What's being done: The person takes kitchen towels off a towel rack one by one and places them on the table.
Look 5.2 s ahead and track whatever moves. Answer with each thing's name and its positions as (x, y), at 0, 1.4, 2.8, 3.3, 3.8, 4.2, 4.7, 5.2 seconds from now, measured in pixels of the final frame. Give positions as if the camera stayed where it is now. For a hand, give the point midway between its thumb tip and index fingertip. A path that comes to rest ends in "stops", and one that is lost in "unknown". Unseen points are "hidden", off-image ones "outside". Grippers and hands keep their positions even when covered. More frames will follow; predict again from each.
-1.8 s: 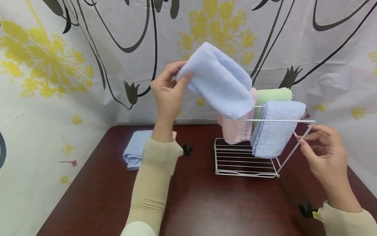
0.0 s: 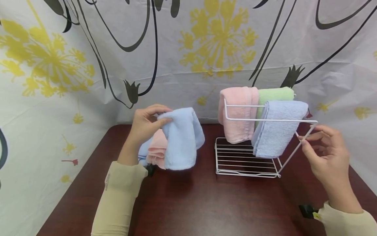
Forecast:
light blue towel: (182, 138) (185, 145) (187, 146) stops
left hand: (175, 116) (184, 125) (184, 127) (182, 125) (192, 112) (210, 103) (237, 98) (259, 103)

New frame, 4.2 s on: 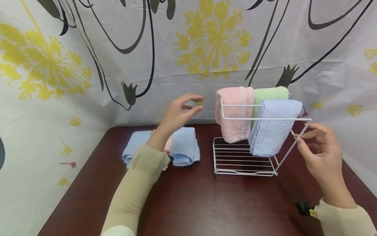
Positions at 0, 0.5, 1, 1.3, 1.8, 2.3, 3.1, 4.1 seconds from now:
left hand: (207, 103) (233, 98) (255, 102) (267, 103) (276, 104) (277, 107) (273, 106) (273, 99)

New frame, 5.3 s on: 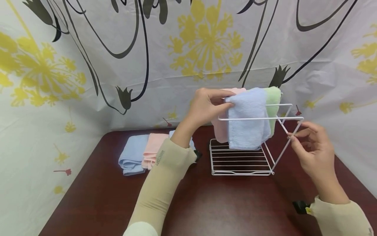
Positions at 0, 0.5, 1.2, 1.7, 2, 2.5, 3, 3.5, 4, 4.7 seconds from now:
light blue towel: (248, 119) (241, 117) (233, 109) (229, 99) (226, 95) (218, 87) (205, 86) (190, 91) (171, 103) (140, 140)
left hand: (239, 100) (227, 99) (217, 92) (209, 84) (204, 83) (191, 79) (177, 78) (164, 83) (146, 93) (123, 122)

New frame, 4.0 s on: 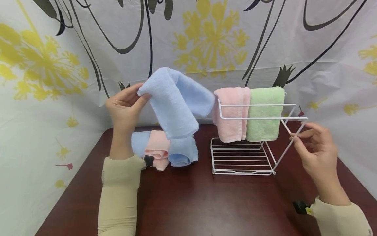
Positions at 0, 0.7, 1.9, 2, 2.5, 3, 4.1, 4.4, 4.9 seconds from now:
light blue towel: (176, 100) (143, 136) (122, 189) (123, 187) (128, 180) stops
left hand: (151, 89) (126, 119) (111, 165) (113, 163) (121, 156) (128, 158) (127, 150) (135, 146) (155, 136)

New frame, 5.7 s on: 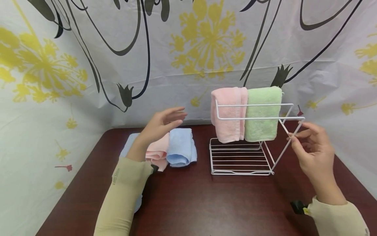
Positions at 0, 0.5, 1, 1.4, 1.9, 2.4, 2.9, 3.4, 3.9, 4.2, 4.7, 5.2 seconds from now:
pink towel: (230, 115) (230, 115) (230, 115) (230, 115) (230, 116) (230, 113) (229, 112) (230, 108) (228, 95) (224, 90) (211, 79) (196, 73)
left hand: (187, 116) (203, 104) (215, 99) (221, 94) (224, 94) (224, 91) (224, 93) (225, 88) (218, 79) (213, 76) (192, 72) (174, 70)

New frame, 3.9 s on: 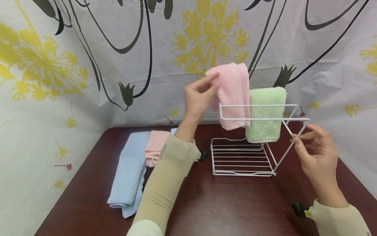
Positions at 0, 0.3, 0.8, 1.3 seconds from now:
pink towel: (232, 95) (228, 90) (215, 78) (199, 72)
left hand: (222, 79) (216, 75) (195, 71) (177, 69)

